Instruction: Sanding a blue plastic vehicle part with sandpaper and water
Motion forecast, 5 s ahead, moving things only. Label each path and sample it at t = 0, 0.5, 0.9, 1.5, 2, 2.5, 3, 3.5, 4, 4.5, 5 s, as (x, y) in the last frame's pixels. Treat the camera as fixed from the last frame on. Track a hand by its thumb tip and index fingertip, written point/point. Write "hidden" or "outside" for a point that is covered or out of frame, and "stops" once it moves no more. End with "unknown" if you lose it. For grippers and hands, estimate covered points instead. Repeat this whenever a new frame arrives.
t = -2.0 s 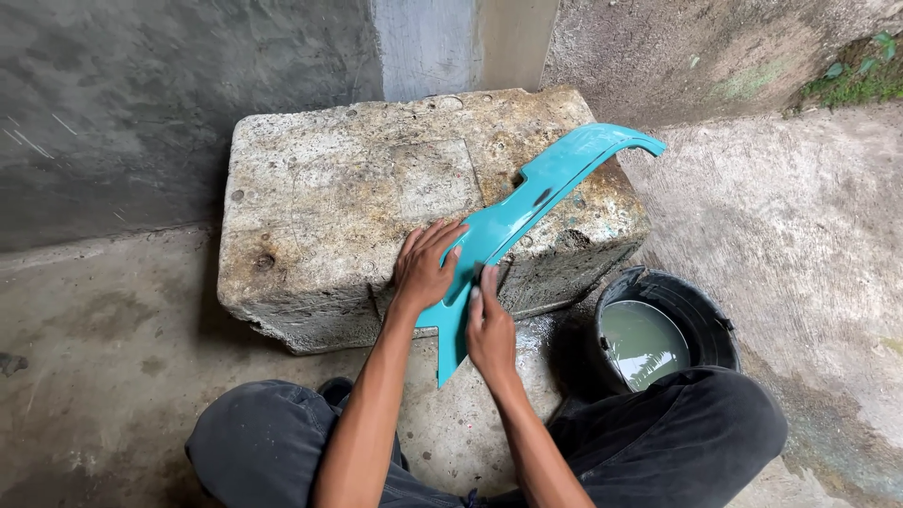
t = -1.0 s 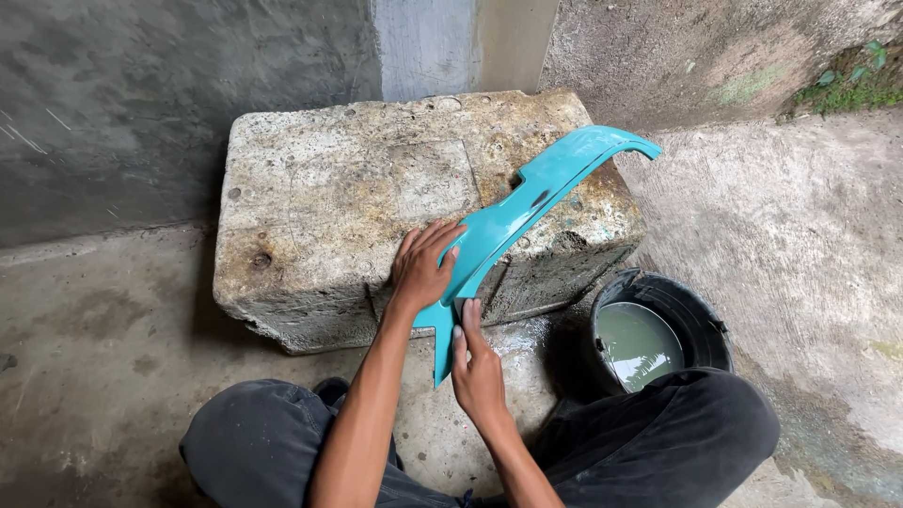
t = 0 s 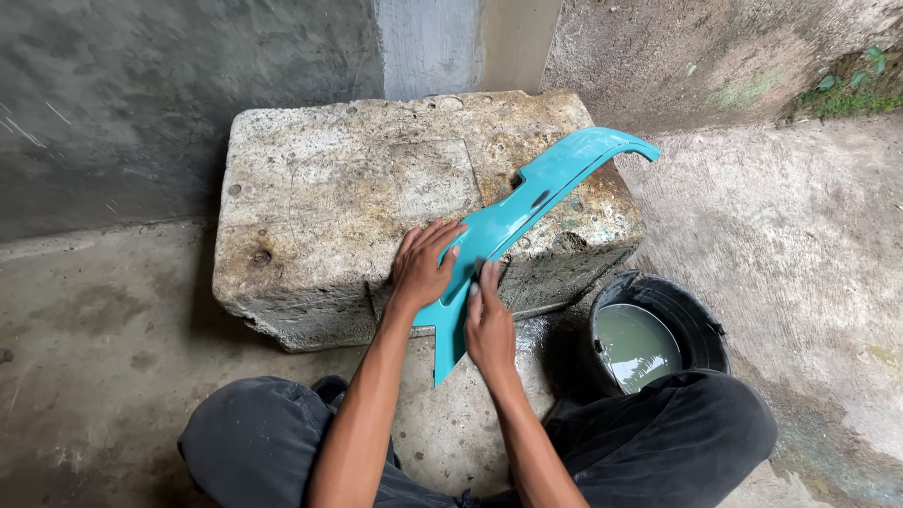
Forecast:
small dark piece of sandpaper: (484, 265) (488, 251) (476, 268) (479, 265) (473, 269) (467, 277) (472, 266) (483, 251) (487, 245) (485, 247) (477, 263)
right hand: (475, 290)/(485, 262) (479, 277)/(489, 248) (470, 291)/(477, 263) (473, 289)/(482, 260) (468, 294)/(475, 265) (462, 304)/(468, 274) (469, 290)/(472, 262) (476, 273)/(483, 246) (483, 265)/(487, 240) (481, 269)/(487, 242) (472, 285)/(477, 257)

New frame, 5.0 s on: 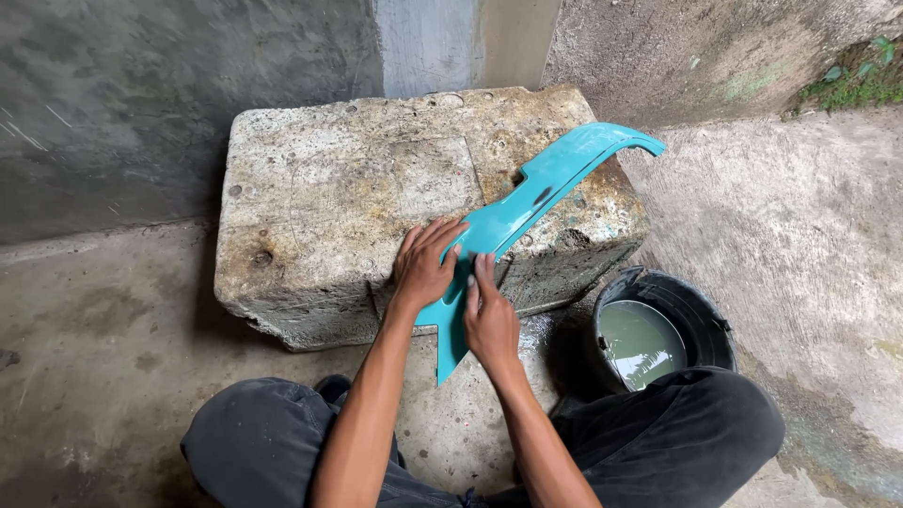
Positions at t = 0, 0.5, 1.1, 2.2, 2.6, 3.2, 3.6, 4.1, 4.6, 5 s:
small dark piece of sandpaper: (478, 261) (466, 272) (471, 267) (474, 272) (495, 243) (493, 245) (478, 269) (468, 284) (473, 277) (493, 248)
right hand: (473, 284)/(478, 256) (462, 296)/(467, 266) (466, 292)/(472, 262) (467, 298)/(475, 265) (489, 267)/(499, 239) (485, 271)/(496, 242) (472, 294)/(479, 264) (465, 309)/(471, 277) (465, 301)/(474, 269) (486, 268)/(496, 241)

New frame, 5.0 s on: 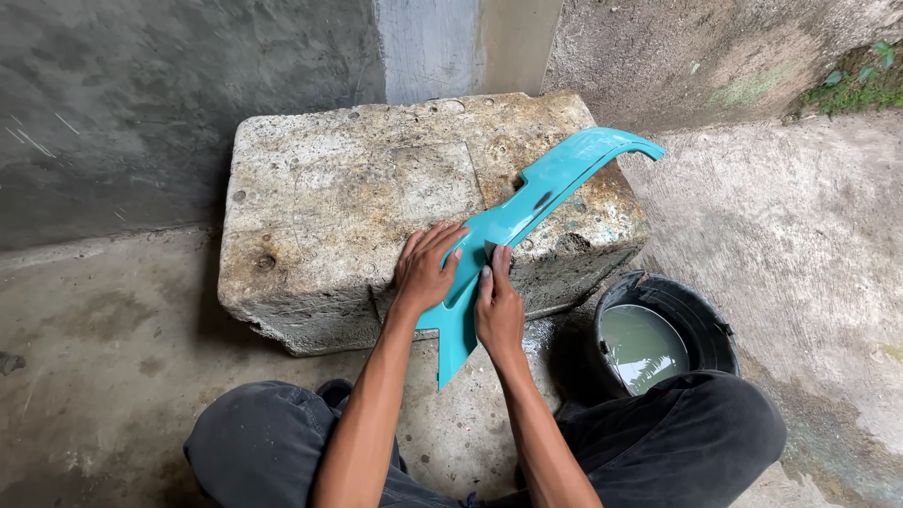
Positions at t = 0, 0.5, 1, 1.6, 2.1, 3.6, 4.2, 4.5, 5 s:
small dark piece of sandpaper: (494, 251) (487, 263) (470, 295) (467, 297) (468, 299) (494, 259) (477, 285) (489, 268) (489, 263)
right hand: (487, 271)/(496, 244) (479, 285)/(489, 256) (465, 318)/(473, 287) (461, 322)/(468, 290) (462, 323)/(471, 292) (487, 281)/(499, 254) (473, 307)/(482, 279) (482, 291)/(493, 264) (484, 286)/(494, 261)

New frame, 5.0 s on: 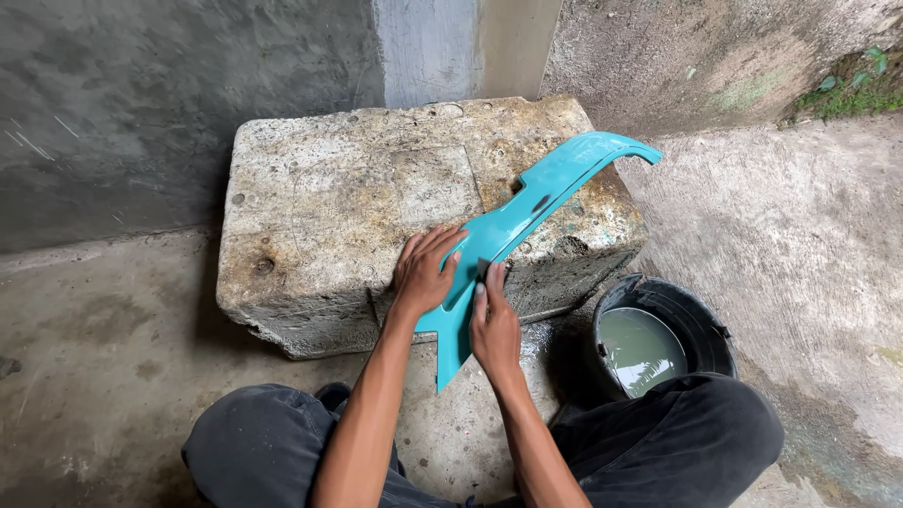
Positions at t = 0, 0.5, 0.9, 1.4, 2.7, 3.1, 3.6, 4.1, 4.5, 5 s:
small dark piece of sandpaper: (487, 267) (466, 309) (486, 267) (485, 271) (466, 301) (484, 270) (489, 263) (466, 301) (489, 267) (488, 268)
right hand: (481, 290)/(492, 265) (463, 332)/(471, 303) (479, 292)/(490, 264) (479, 294)/(489, 266) (461, 325)/(469, 294) (477, 294)/(487, 266) (482, 287)/(494, 258) (463, 325)/(471, 297) (482, 288)/(493, 264) (481, 290)/(492, 264)

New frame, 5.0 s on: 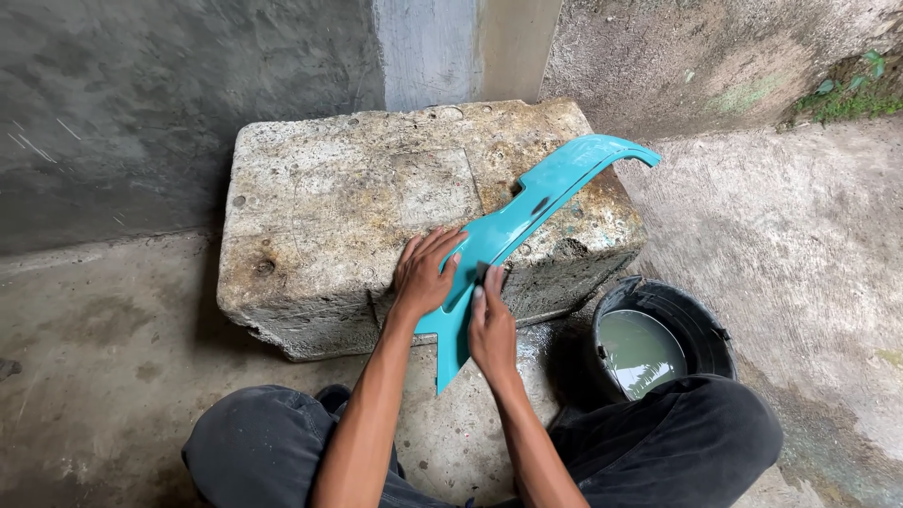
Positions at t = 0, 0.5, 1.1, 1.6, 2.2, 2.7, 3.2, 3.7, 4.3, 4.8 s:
small dark piece of sandpaper: (487, 270) (466, 310) (468, 306) (485, 270) (494, 278) (468, 308) (469, 304) (496, 262) (489, 263) (465, 308)
right hand: (480, 292)/(490, 265) (462, 332)/(470, 304) (464, 329)/(474, 300) (477, 293)/(486, 266) (482, 295)/(491, 273) (459, 339)/(470, 308) (461, 326)/(471, 298) (479, 281)/(494, 256) (475, 286)/(486, 259) (457, 335)/(466, 304)

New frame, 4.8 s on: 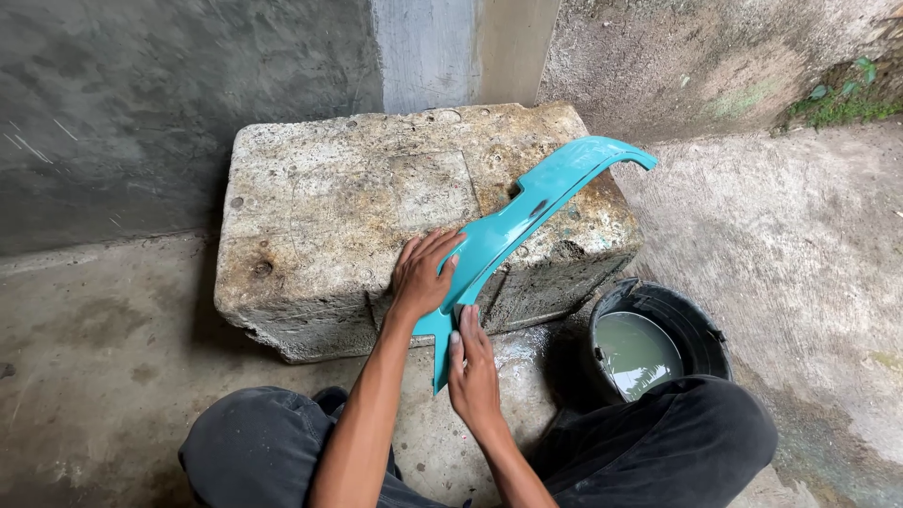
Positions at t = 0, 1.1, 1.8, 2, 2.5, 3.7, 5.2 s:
small dark piece of sandpaper: (463, 310) (494, 263) (495, 259) (471, 302) (496, 262) (465, 308) (468, 306)
right hand: (455, 337)/(464, 306) (481, 285)/(494, 262) (483, 282)/(496, 259) (461, 323)/(472, 295) (483, 283)/(495, 259) (458, 336)/(465, 306) (462, 334)/(468, 305)

